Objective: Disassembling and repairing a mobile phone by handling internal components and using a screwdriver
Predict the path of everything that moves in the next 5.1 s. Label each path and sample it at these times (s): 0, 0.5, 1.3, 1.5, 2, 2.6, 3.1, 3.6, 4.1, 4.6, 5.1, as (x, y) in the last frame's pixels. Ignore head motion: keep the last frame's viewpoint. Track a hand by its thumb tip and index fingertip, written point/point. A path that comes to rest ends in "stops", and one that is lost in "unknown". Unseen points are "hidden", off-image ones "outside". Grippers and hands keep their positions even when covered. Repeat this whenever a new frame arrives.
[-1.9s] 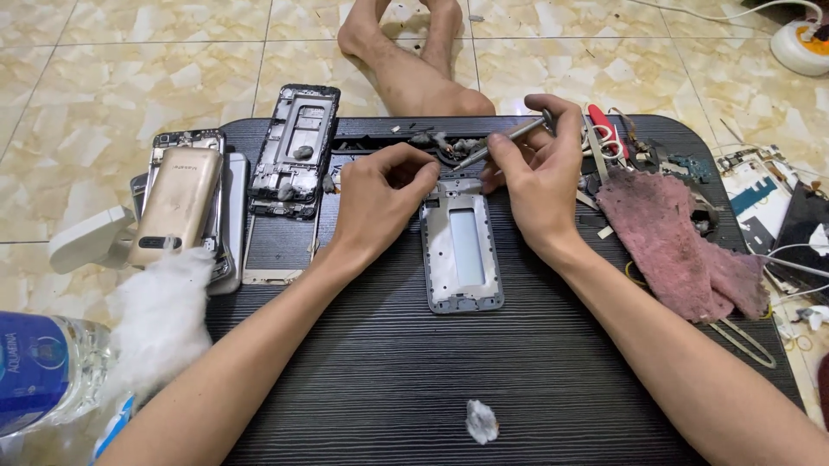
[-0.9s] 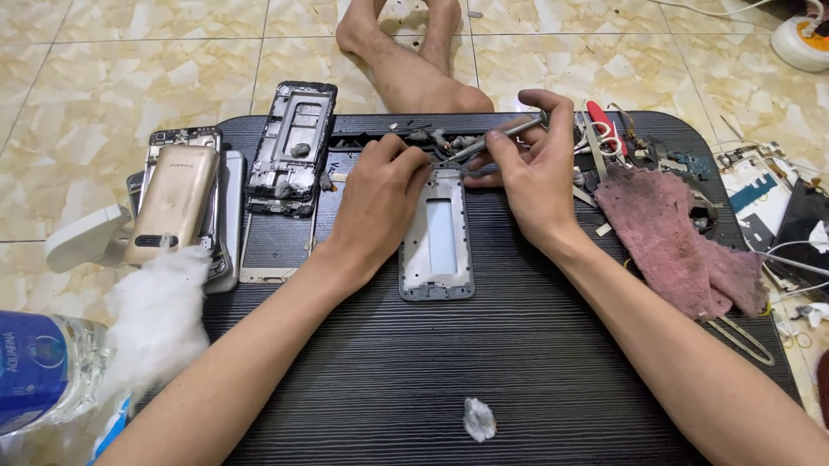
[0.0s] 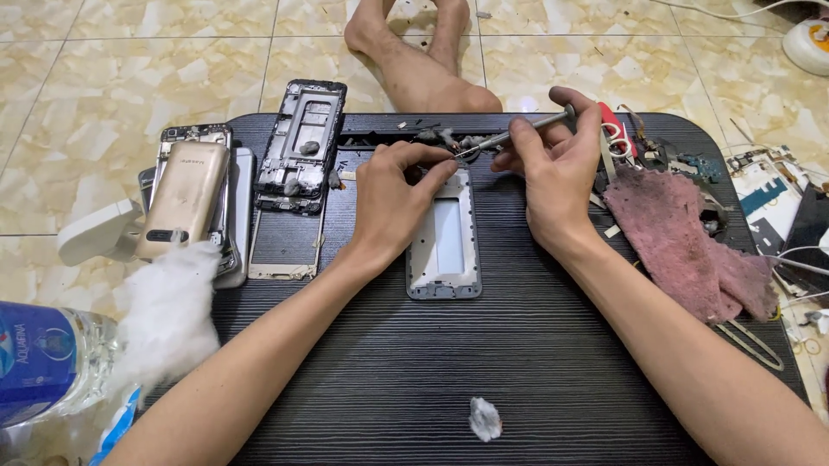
silver precision screwdriver: (513, 133) (513, 136) (508, 127) (509, 127) (506, 134) (484, 140) stops
left hand: (450, 171)/(449, 158) (451, 174)/(451, 167) (456, 184)/(451, 179) (459, 185)/(455, 175) (466, 198)/(451, 166) (458, 197)/(452, 164) (461, 195)/(455, 176) (473, 211)/(455, 174) stops
right hand: (518, 127)/(554, 92) (512, 132)/(547, 92) (487, 144)/(545, 76) (492, 141)/(548, 74) (494, 144)/(549, 68) (464, 157)/(495, 88) (464, 156)/(497, 88) (468, 156)/(510, 88) (477, 156)/(511, 88) (470, 155)/(502, 97) (466, 155)/(508, 94)

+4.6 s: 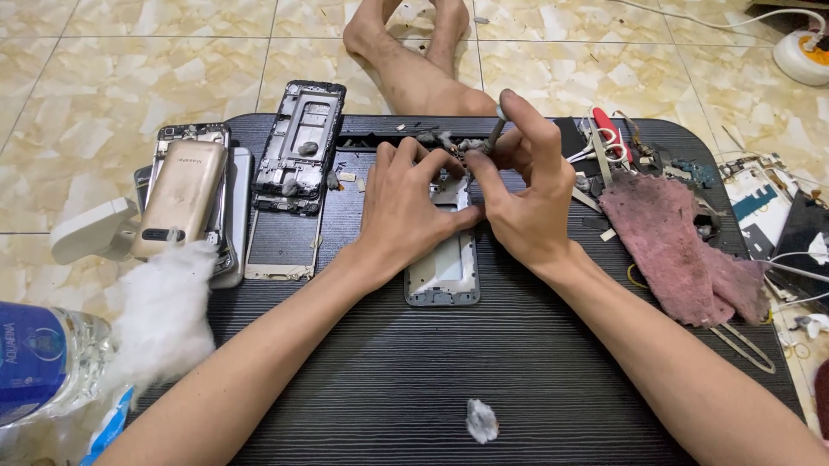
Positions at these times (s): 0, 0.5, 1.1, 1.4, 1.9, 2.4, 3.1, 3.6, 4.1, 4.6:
left hand: (474, 212)/(457, 176) (474, 210)/(456, 175) (475, 212)/(457, 176) (472, 212)/(454, 174) (475, 212)/(457, 175) (475, 208)/(457, 174) (474, 211)/(454, 174) (476, 211)/(454, 174) (482, 211)/(456, 175) (385, 162)/(383, 134)
right hand: (473, 157)/(506, 99) (469, 157)/(512, 97) (470, 155)/(508, 94) (467, 161)/(499, 99) (472, 162)/(504, 96) (468, 164)/(508, 93) (469, 159)/(506, 98) (471, 161)/(508, 98) (486, 153)/(532, 83) (484, 134)/(516, 127)

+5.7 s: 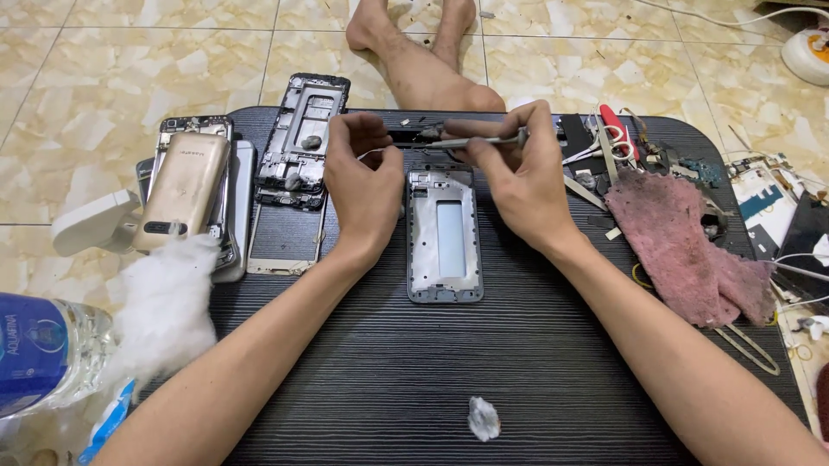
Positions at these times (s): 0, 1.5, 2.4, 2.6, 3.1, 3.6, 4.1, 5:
silver precision screwdriver: (469, 142) (493, 136) (496, 136) (496, 137) (497, 139) (506, 125) (511, 126) (519, 126)
grey phone midframe with silver plate: (443, 234) (443, 234) (443, 234) (443, 234) (443, 234) (443, 234) (445, 236) (449, 211)
left hand: (391, 153)/(379, 122) (426, 154)/(414, 132) (429, 156)/(421, 139) (429, 156)/(420, 140) (430, 158)/(423, 143) (447, 172)/(441, 147) (451, 200)/(449, 146) (424, 194)/(379, 162)
right hand: (470, 138)/(496, 127) (511, 117)/(538, 114) (512, 119)/(540, 116) (512, 117)/(539, 115) (509, 121)/(536, 114) (502, 133)/(548, 65) (515, 129)/(556, 75) (524, 126)/(567, 80)

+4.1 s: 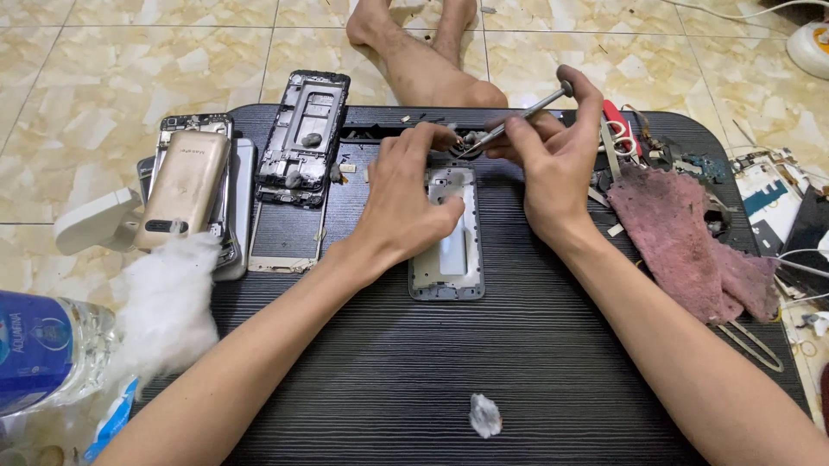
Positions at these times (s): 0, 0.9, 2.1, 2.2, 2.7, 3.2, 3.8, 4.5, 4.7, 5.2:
silver precision screwdriver: (513, 122) (521, 121) (516, 124) (514, 124) (500, 127) (518, 127) (526, 130) stops
grey phone midframe with silver plate: (447, 233) (450, 207) (453, 203) (454, 203) (452, 205) (454, 205) (470, 240) stops
left hand: (452, 196)/(451, 142) (425, 190)/(380, 159) (411, 188)/(383, 152) (420, 184)/(400, 156) (445, 172)/(439, 167) (436, 192)/(385, 154) (436, 232)/(403, 211) (464, 181)/(458, 179) (422, 163)/(416, 160) (456, 279)/(418, 225)
right hand: (517, 124)/(559, 69) (526, 121)/(569, 75) (520, 125)/(562, 75) (519, 125)/(559, 76) (498, 131)/(541, 78) (516, 128)/(563, 82) (531, 124)/(564, 86) stops

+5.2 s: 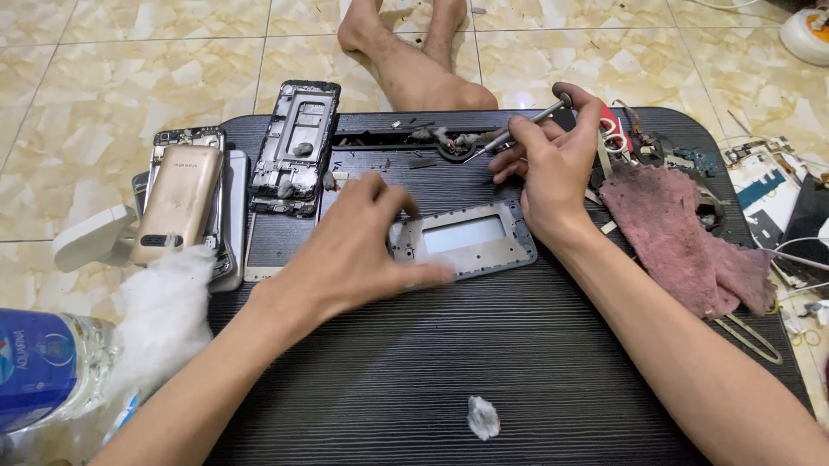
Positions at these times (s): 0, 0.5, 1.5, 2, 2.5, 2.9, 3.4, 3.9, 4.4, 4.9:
silver precision screwdriver: (516, 129) (514, 132) (510, 134) (510, 137) (500, 139) (504, 130) (513, 122) (516, 120) (515, 120) (493, 115)
grey phone midframe with silver plate: (461, 243) (462, 244) (493, 234) (493, 233) (491, 229) (473, 230) stops
left hand: (449, 281)/(411, 228) (405, 273)/(443, 185) (438, 223)/(453, 172) (446, 211)/(444, 173) (526, 225)/(441, 159) (496, 237)/(433, 157) (512, 231)/(431, 166) (505, 222)/(430, 159) stops
right hand: (521, 123)/(555, 88) (521, 125)/(548, 84) (521, 126)/(552, 84) (520, 127)/(553, 88) (503, 137)/(533, 84) (504, 130)/(542, 78) (499, 130)/(553, 66) (504, 129)/(557, 61) (500, 129)/(554, 63) (476, 134)/(508, 57)

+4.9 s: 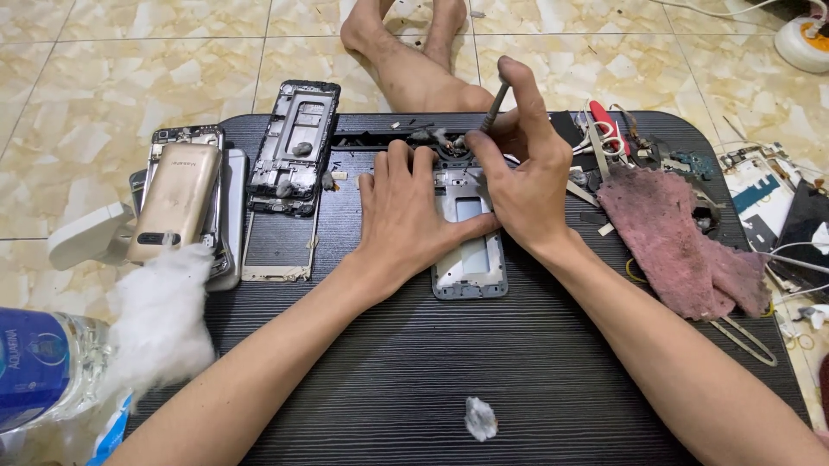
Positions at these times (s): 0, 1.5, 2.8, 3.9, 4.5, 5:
silver precision screwdriver: (491, 119) (495, 119) (516, 120) (534, 118) (530, 122) (525, 122)
grey phone midframe with silver plate: (468, 232) (467, 233) (466, 233) (459, 241) (461, 244) (450, 221)
left hand: (498, 223)/(427, 162) (498, 224)/(428, 163) (483, 197)/(430, 163) (458, 208)/(450, 196) (476, 196)/(470, 186) (440, 182)/(434, 160)
right hand: (475, 138)/(507, 63) (467, 138)/(517, 63) (497, 131)/(563, 59) (521, 123)/(583, 73) (524, 124)/(576, 77) (514, 130)/(560, 71)

